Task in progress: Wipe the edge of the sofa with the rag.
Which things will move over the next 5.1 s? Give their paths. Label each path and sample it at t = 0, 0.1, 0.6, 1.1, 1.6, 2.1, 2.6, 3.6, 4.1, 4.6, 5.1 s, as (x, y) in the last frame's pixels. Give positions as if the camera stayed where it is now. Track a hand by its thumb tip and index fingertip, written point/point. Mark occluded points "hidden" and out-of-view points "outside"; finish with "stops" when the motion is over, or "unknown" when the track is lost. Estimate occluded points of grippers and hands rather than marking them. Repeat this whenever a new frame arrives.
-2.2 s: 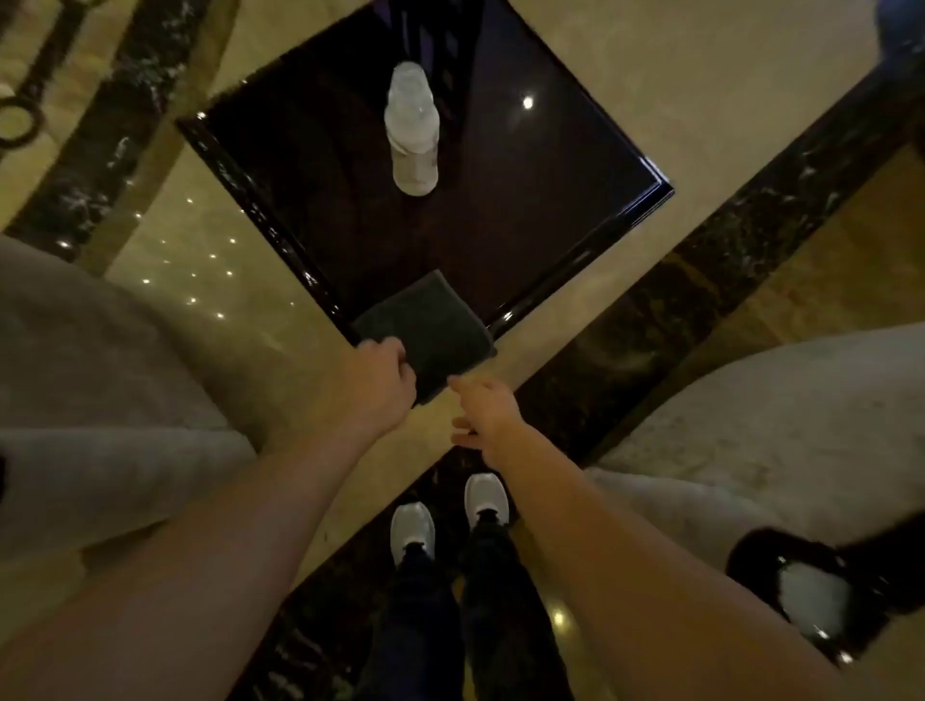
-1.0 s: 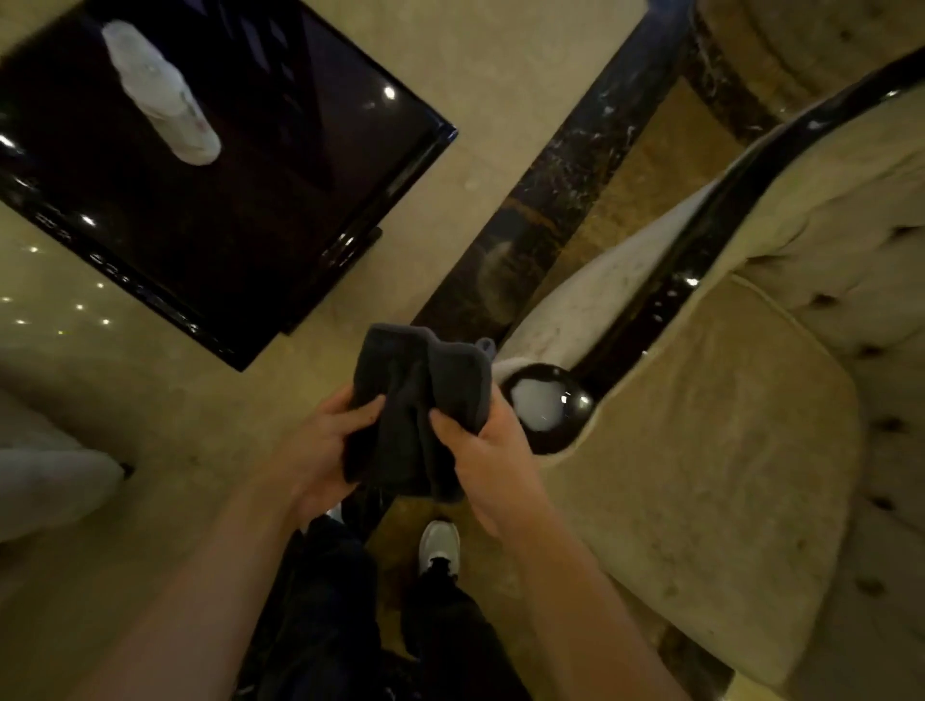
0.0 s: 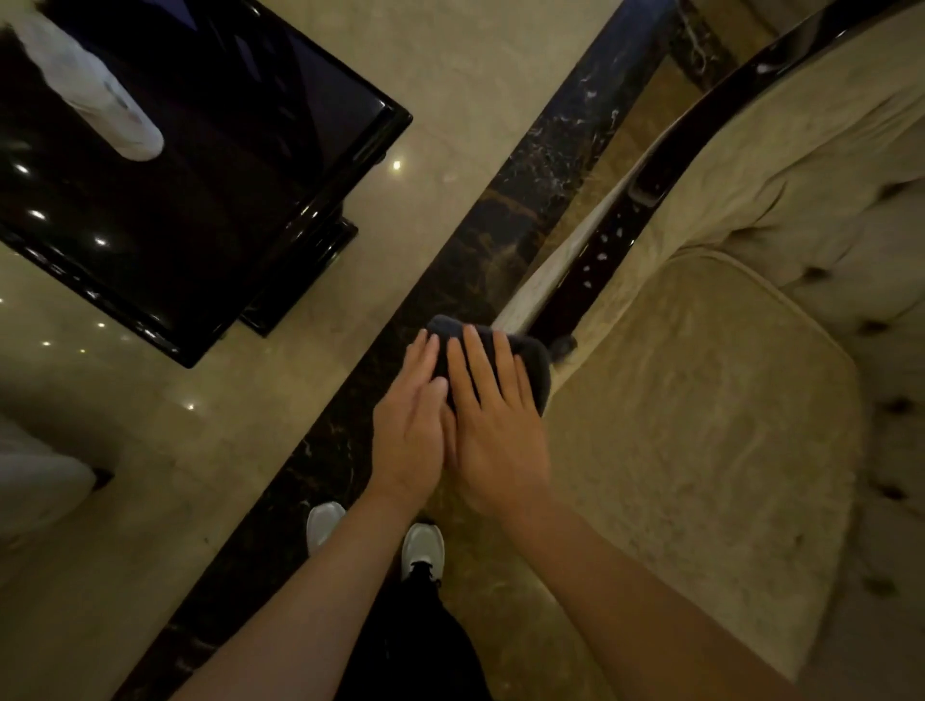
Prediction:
dark gray rag: (486, 376) (489, 371) (479, 377) (477, 384) (550, 312) (657, 180) (749, 74) outside outside outside outside
left hand: (439, 379)/(435, 337) (473, 377)/(444, 332) (462, 402)/(428, 344) (461, 416)/(425, 363) (567, 362)/(510, 304) (638, 166)/(629, 153) (732, 69)/(728, 62) outside outside outside outside
right hand: (440, 403)/(456, 346) (447, 409)/(463, 341) (452, 418)/(460, 364) (451, 433)/(467, 369) (513, 339)/(530, 284) (640, 169)/(676, 126) (740, 75)/(798, 71) outside outside outside outside

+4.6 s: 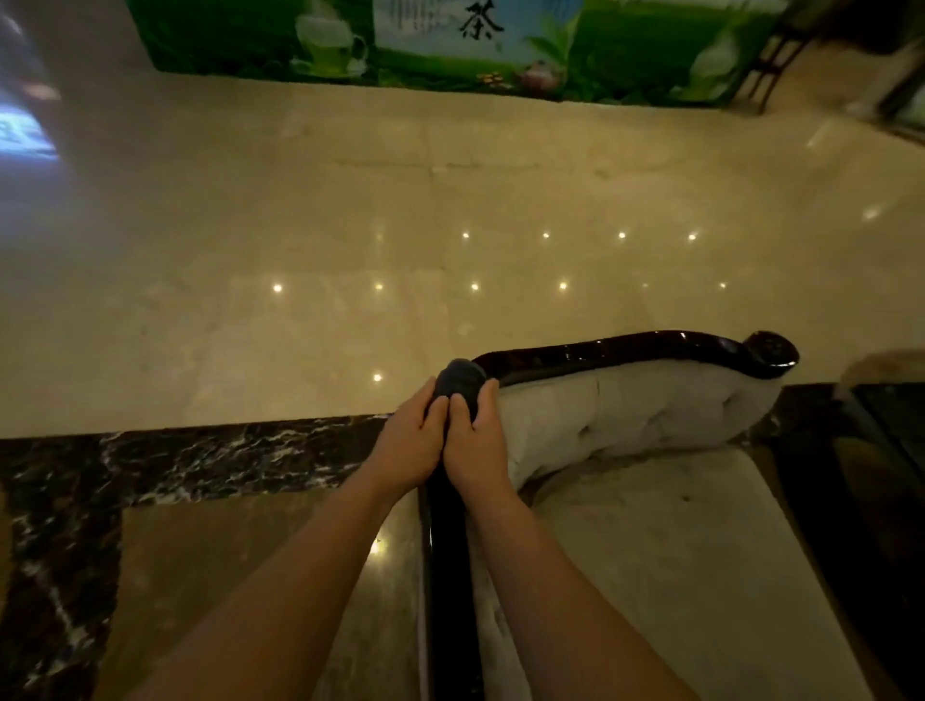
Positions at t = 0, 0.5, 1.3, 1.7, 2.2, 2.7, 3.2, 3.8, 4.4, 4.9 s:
dark gray rag: (460, 387) (537, 353) (682, 337) (723, 347) (763, 354) (786, 336) (788, 342) (789, 348) (797, 366) (884, 310)
left hand: (447, 395)/(461, 378) (524, 349)/(526, 369) (670, 328)/(685, 328) (716, 336)/(727, 344) (760, 345)/(751, 350) (773, 330)/(787, 326) (790, 324)/(801, 339) (794, 334)/(801, 343) (811, 366)/(794, 378) (906, 303)/(891, 321)
right hand: (459, 392)/(496, 373) (537, 348)/(569, 358) (673, 338)/(708, 350) (715, 348)/(741, 361) (765, 353)/(801, 370) (794, 335)/(828, 358) (771, 330)/(805, 349) (762, 345)/(799, 370) (795, 355)/(795, 367) (922, 313)/(922, 323)

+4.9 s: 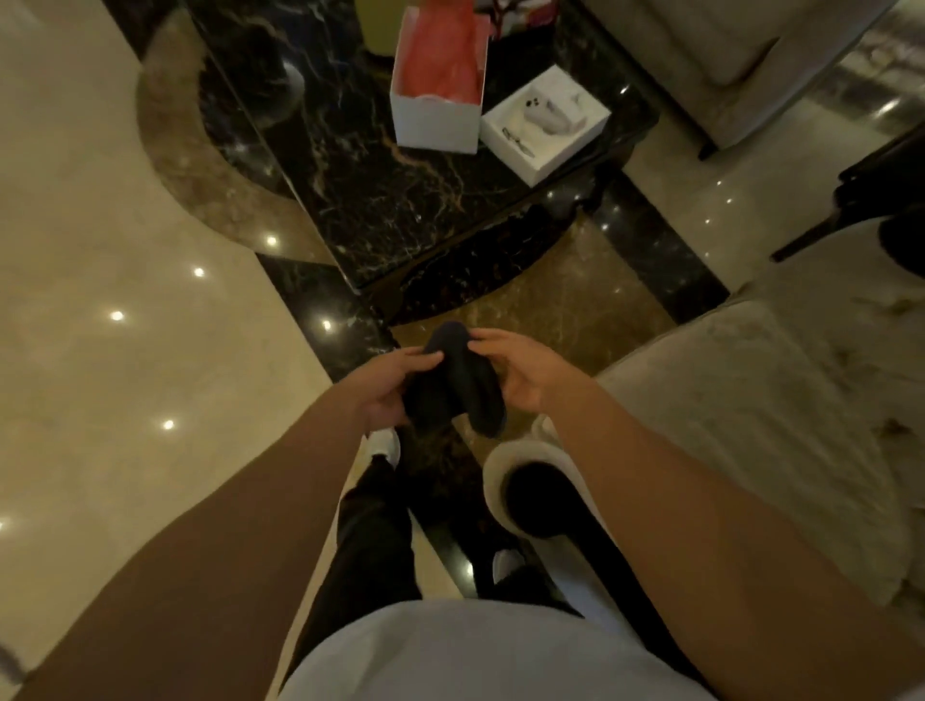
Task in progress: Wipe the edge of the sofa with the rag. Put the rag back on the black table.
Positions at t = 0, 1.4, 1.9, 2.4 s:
dark gray rag: (454, 380) (892, 116) outside outside
left hand: (443, 358)/(449, 358) (892, 73)/(900, 73) outside outside
right hand: (469, 346)/(461, 332) outside outside outside

